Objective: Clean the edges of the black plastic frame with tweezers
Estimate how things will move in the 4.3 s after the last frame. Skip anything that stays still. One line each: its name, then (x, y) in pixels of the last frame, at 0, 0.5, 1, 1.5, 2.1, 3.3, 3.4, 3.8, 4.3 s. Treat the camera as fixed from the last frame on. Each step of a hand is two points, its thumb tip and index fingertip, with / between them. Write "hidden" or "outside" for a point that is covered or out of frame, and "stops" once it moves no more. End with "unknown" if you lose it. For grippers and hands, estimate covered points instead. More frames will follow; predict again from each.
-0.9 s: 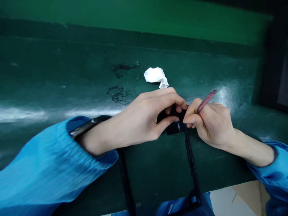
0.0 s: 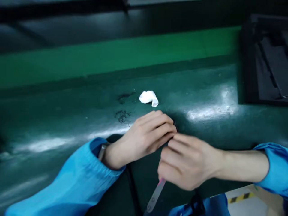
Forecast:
black plastic frame: (187, 165) (182, 158) (183, 156) (183, 156) (183, 154) (186, 155) stops
pink patterned tweezers: (160, 185) (156, 191) (156, 192) (155, 192) (156, 193) (192, 102) (194, 101) (190, 105) (189, 103)
left hand: (174, 133)/(175, 133) (168, 141)/(176, 139) (172, 136)/(176, 137) (174, 138)/(177, 135) (173, 134)/(176, 136) (171, 124)/(172, 120) (171, 124)/(172, 121) (171, 125)/(172, 124) (172, 122)/(171, 123)
right hand: (163, 168)/(168, 168) (158, 184)/(163, 182) (159, 184)/(164, 182) (158, 184)/(164, 182) (160, 184)/(165, 182) (181, 107)/(184, 118) (182, 106)/(184, 116) (178, 112)/(181, 118) (178, 109)/(181, 117)

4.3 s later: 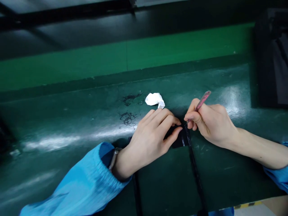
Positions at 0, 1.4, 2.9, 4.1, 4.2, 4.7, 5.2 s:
black plastic frame: (193, 162) (194, 162) (192, 171) (196, 175) (196, 176) (191, 173) (192, 167)
pink patterned tweezers: (199, 106) (201, 103) (191, 142) (188, 148) (188, 147) stops
left hand: (179, 126)/(177, 127) (178, 125)/(177, 128) (168, 123)/(170, 123) (164, 131)/(168, 140) (161, 128)/(166, 136) (158, 130)/(162, 142) (159, 131)/(166, 130)
right hand: (187, 113)/(189, 121) (189, 107)/(190, 118) (180, 143)/(172, 139) (178, 146)/(171, 148) (176, 149)/(172, 150) (179, 144)/(182, 159) (180, 142)/(185, 158)

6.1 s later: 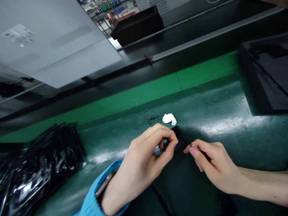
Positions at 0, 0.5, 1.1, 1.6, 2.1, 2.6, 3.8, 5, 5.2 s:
pink patterned tweezers: (199, 151) (201, 138) (202, 123) (198, 130) stops
left hand: (172, 141)/(175, 145) (159, 129)/(155, 139) (186, 140)/(185, 136) (187, 142)/(185, 142) stops
right hand: (191, 149)/(198, 163) (199, 137)/(203, 148) (194, 125)/(194, 132) (191, 135)/(196, 142) stops

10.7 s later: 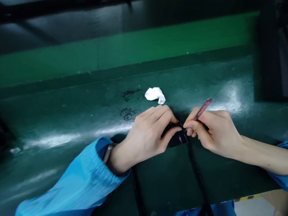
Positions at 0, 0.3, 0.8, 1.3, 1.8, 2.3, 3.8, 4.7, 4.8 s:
black plastic frame: (193, 162) (193, 162) (193, 162) (195, 164) (214, 176) (220, 178) (219, 177) stops
pink patterned tweezers: (198, 115) (198, 114) (199, 113) (209, 106) (197, 143) (202, 152) (201, 150) (199, 153) (198, 153)
left hand: (178, 125)/(174, 126) (177, 125)/(174, 127) (178, 125)/(174, 127) (177, 124)/(176, 125) (164, 121)/(167, 124) (170, 144)/(176, 147) (170, 150)/(180, 147) (174, 148)/(180, 152) (173, 144)/(179, 151)
right hand: (187, 121)/(194, 134) (188, 120)/(194, 133) (187, 120)/(193, 133) (200, 115)/(199, 130) (192, 153)/(174, 145) (196, 170)/(195, 179) (194, 168)/(204, 181) (191, 166)/(205, 181) (188, 164)/(203, 179)

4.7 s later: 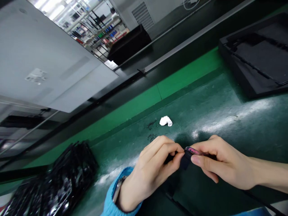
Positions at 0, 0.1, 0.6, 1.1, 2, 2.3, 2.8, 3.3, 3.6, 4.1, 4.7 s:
pink patterned tweezers: (196, 152) (196, 153) (195, 150) (195, 148) (193, 146) (194, 145) (195, 145) (196, 145) (196, 144) (196, 141) (198, 142)
left hand: (180, 152)/(182, 154) (179, 150)/(182, 153) (179, 149)/(181, 155) (178, 149)/(178, 155) (180, 153)/(183, 147) (181, 154)/(184, 148) (175, 147)/(178, 151) (176, 150)/(177, 155) (179, 155)/(180, 160) (174, 153)/(175, 158) (178, 145)/(179, 145)
right hand: (189, 160)/(208, 175) (188, 160)/(206, 174) (188, 156)/(204, 172) (189, 154)/(207, 171) (188, 152)/(204, 169) (188, 151)/(205, 168) (188, 152)/(208, 172) (188, 151)/(207, 172) (188, 150)/(207, 169) (189, 147)/(206, 165) (188, 146)/(201, 164)

